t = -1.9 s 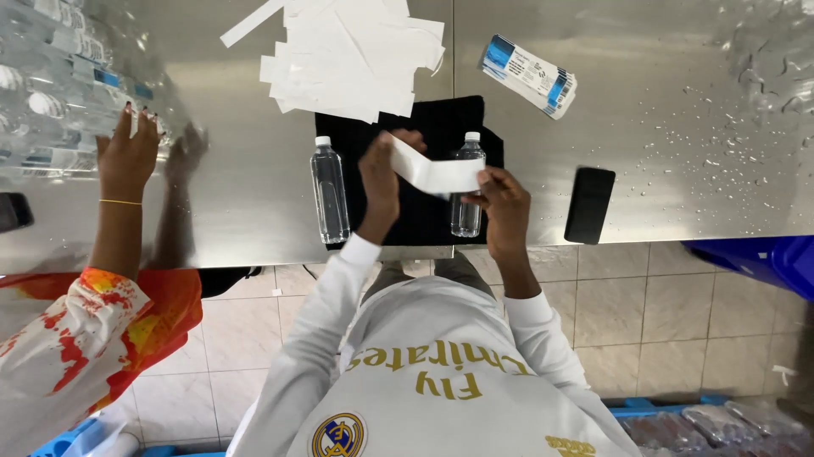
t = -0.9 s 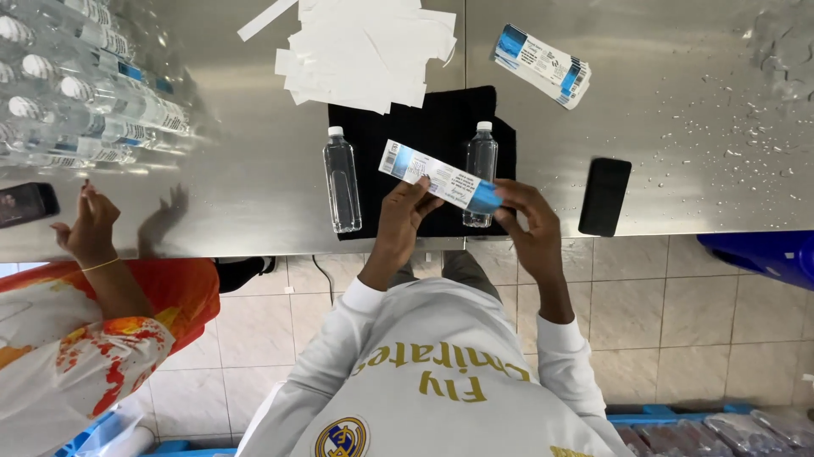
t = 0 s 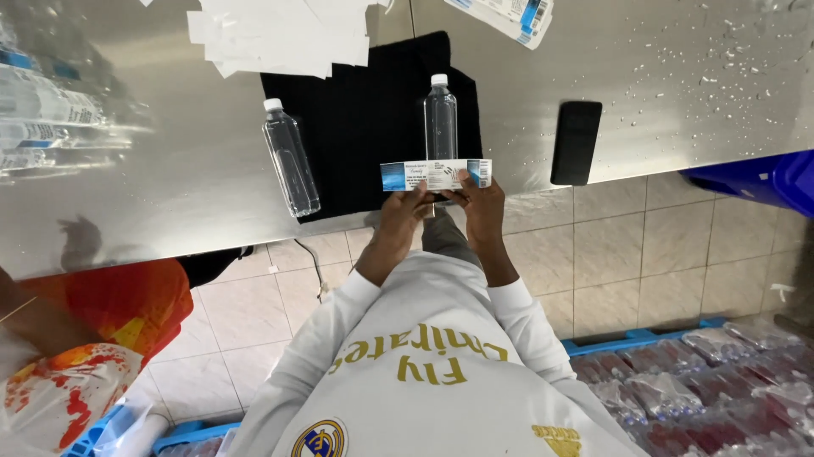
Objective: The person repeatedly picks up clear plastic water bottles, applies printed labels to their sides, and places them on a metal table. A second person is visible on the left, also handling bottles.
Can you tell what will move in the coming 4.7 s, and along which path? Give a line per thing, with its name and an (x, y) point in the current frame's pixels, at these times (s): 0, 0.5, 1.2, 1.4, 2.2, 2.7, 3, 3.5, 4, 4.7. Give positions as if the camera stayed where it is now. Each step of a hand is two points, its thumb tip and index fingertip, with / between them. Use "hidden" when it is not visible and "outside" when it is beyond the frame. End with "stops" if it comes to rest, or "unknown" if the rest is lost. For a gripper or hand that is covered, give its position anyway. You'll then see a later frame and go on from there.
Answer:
clear plastic water bottle: (440, 132) (440, 132) (436, 134) (428, 131) (264, 215) (136, 214) stops
blue and white printed label: (435, 175) (442, 170) (423, 165) (413, 157) (260, 187) (162, 206) stops
blue and white printed label: hidden hidden hidden hidden hidden outside (469, 8) (373, 171) (397, 212) (370, 191)
left hand: (430, 185)/(428, 187) (430, 171)/(419, 195) (422, 164)/(418, 171) (413, 161)/(409, 170) (318, 215)/(270, 192) (191, 189)/(145, 206) (191, 202)/(141, 234) (340, 162)/(340, 149) (377, 184)/(373, 172) (361, 174)/(352, 150)
right hand: (460, 172)/(463, 167) (462, 164)/(466, 162) (446, 165)/(455, 150) (416, 152)/(432, 145) (326, 182)/(311, 124) (487, 14)/outside (484, 23)/(485, 4) (381, 177)/(381, 151) (383, 185)/(385, 168) (386, 188)/(394, 165)

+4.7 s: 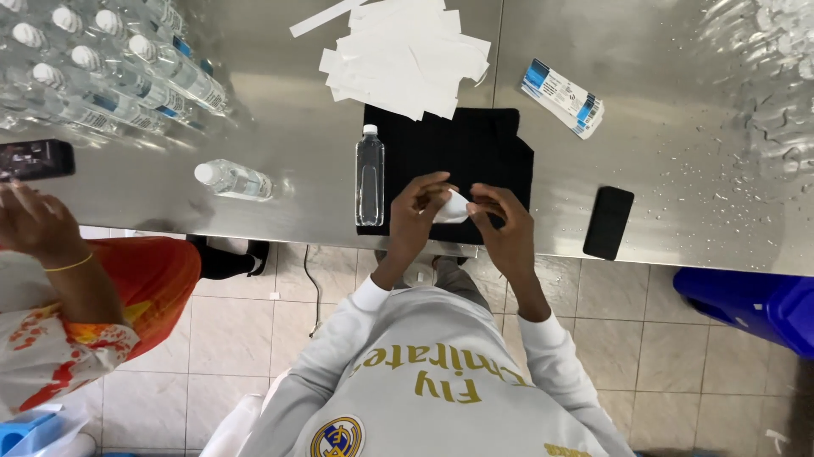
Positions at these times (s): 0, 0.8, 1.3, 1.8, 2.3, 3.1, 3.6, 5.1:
clear plastic water bottle: (370, 178) (370, 178) (370, 178) (370, 178) (370, 178) (370, 178) (370, 178) (366, 204)
blue and white printed label: (452, 207) (475, 211) (556, 143) (435, 189) (382, 190) (372, 208) (372, 207) (353, 212)
white backing paper strip: hidden (464, 205) (446, 88) hidden hidden hidden hidden hidden
left hand: (448, 191)/(444, 171) (473, 184)/(479, 181) (407, 61)/(410, 55) (436, 198)/(427, 170) (371, 188)/(372, 177) (359, 203)/(355, 205) (359, 205)/(357, 208) (374, 220)/(340, 191)
right hand: (469, 206)/(477, 190) (481, 192)/(474, 191) (598, 177)/(595, 172) (458, 163)/(450, 158) (423, 180)/(412, 180) (387, 213)/(390, 216) (384, 209)/(388, 215) (338, 234)/(351, 177)

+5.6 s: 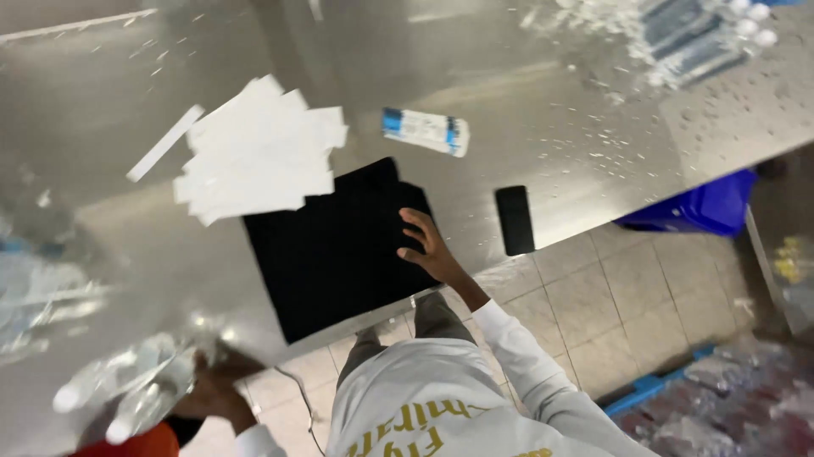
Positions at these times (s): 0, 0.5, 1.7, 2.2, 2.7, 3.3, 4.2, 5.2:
clear plastic water bottle: hidden hidden (588, 134) (395, 242) stops
clear plastic water bottle: hidden hidden (569, 131) (344, 264) stops
clear plastic water bottle: hidden hidden (532, 127) (321, 274) (269, 284) stops
blue and white printed label: hidden hidden hidden hidden (416, 137) (386, 225) (406, 258) (389, 256)
left hand: (200, 348)/(159, 369) (349, 212)/(326, 201) (535, 154)/(521, 115) (340, 256)/(306, 257) (298, 274)/(258, 261) (352, 226)/(339, 210) (376, 258)/(377, 253) (377, 280)/(368, 249)
right hand: (400, 250)/(403, 212) (654, 111)/(698, 102) (547, 172)/(554, 164) (374, 260)/(391, 234) (427, 173)/(429, 151) (414, 225)/(409, 214) (408, 241)/(404, 241) (400, 244)/(398, 240)

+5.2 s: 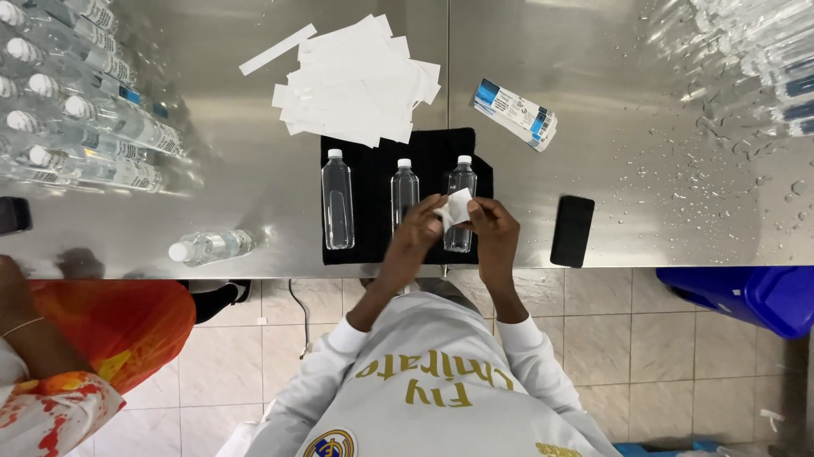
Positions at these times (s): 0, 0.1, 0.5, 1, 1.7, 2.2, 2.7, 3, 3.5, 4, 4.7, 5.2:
clear plastic water bottle: (460, 201) (460, 201) (460, 201) (460, 201) (460, 201) (460, 201) (460, 201) (460, 201) (460, 201) (460, 201) (458, 200) (402, 227)
blue and white printed label: (457, 208) (458, 209) (470, 207) (502, 155) (455, 226) (458, 236) (485, 221) (468, 229) (468, 227) (464, 229) (447, 221) (376, 236)
white backing paper strip: (445, 212) (446, 208) (450, 195) hidden hidden hidden hidden hidden hidden hidden hidden hidden
left hand: (440, 224)/(440, 195) (479, 231)/(463, 189) (438, 175)/(451, 175) (388, 150)/(396, 156) (448, 223)/(446, 223) (450, 242)/(445, 217) (449, 252)/(451, 255) (445, 230)/(438, 240) (441, 231)/(440, 240) (437, 237)/(429, 231) (443, 228)/(440, 237) (393, 263)/(372, 232)
right hand: (471, 201)/(468, 198) (465, 205)/(463, 202) (477, 193)/(473, 190) (495, 208)/(484, 199) (547, 245)/(505, 226) (473, 232)/(466, 225) (486, 227)/(487, 229) (479, 237)/(480, 239) (473, 230)/(475, 230) (468, 230)/(470, 230) (445, 209)/(453, 211) (375, 254)/(384, 207)

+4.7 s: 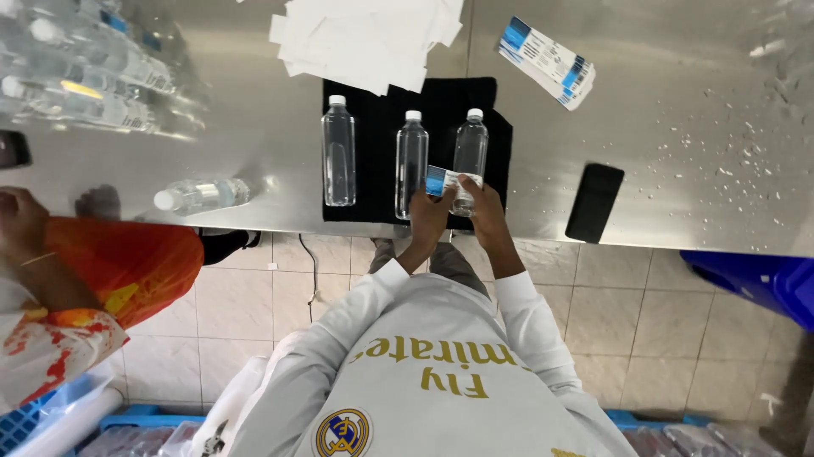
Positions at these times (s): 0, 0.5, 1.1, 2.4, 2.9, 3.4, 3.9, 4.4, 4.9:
clear plastic water bottle: (469, 160) (398, 189) (263, 203) (251, 173) stops
blue and white printed label: (454, 183) (376, 196) (275, 196) (267, 174) stops
blue and white printed label: hidden hidden hidden (438, 187) (429, 220) (426, 216) (426, 191) (422, 196) (419, 201)
white backing paper strip: hidden hidden hidden hidden hidden (380, 165) (404, 218) (404, 204) (404, 189)
left hand: (452, 189)/(447, 198) (392, 224)/(372, 189) (308, 198)/(267, 181) (409, 175)/(411, 166) (424, 193)/(427, 185) (348, 150)/(354, 145) (383, 180)/(388, 166) (409, 195)/(429, 182) (387, 165)/(418, 159)
right hand: (455, 169)/(465, 170) (373, 214)/(386, 164) (496, 89)/(493, 60) (454, 195)/(457, 171) (429, 201)/(430, 183) (445, 247)/(449, 239) (451, 183)/(453, 179) (418, 207)/(419, 197) (437, 195)/(439, 188)

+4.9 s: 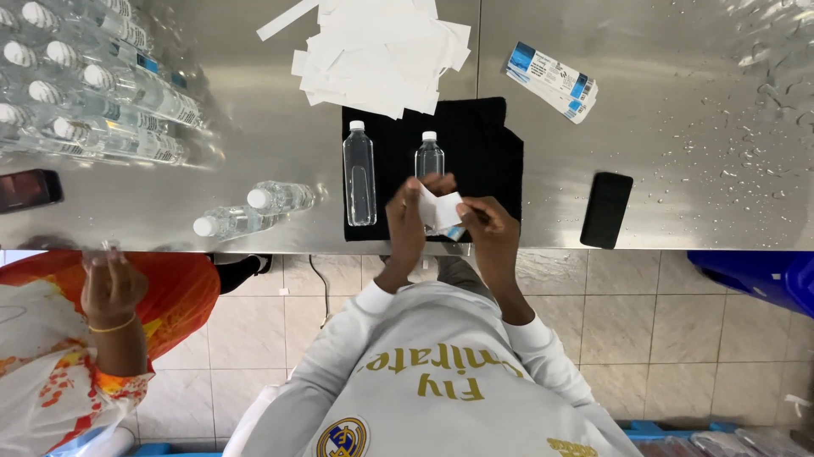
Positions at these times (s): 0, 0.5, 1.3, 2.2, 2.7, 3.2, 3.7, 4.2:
blue and white printed label: (444, 213) (508, 185) (462, 208) (336, 194) (420, 178) (446, 198) (446, 201) (434, 211)
left hand: (413, 180)/(440, 173) (451, 138)/(452, 127) (453, 197)/(472, 192) (308, 198)/(306, 187) (425, 211)/(429, 187) (424, 203)/(425, 204) (437, 207)/(427, 174) (417, 217)/(412, 218)
right hand: (461, 206)/(462, 200) (516, 176)/(525, 159) (483, 194)/(477, 187) (469, 34)/outside (435, 191)/(444, 183) (466, 201)/(469, 199) (449, 203)/(453, 201) (450, 215)/(455, 217)

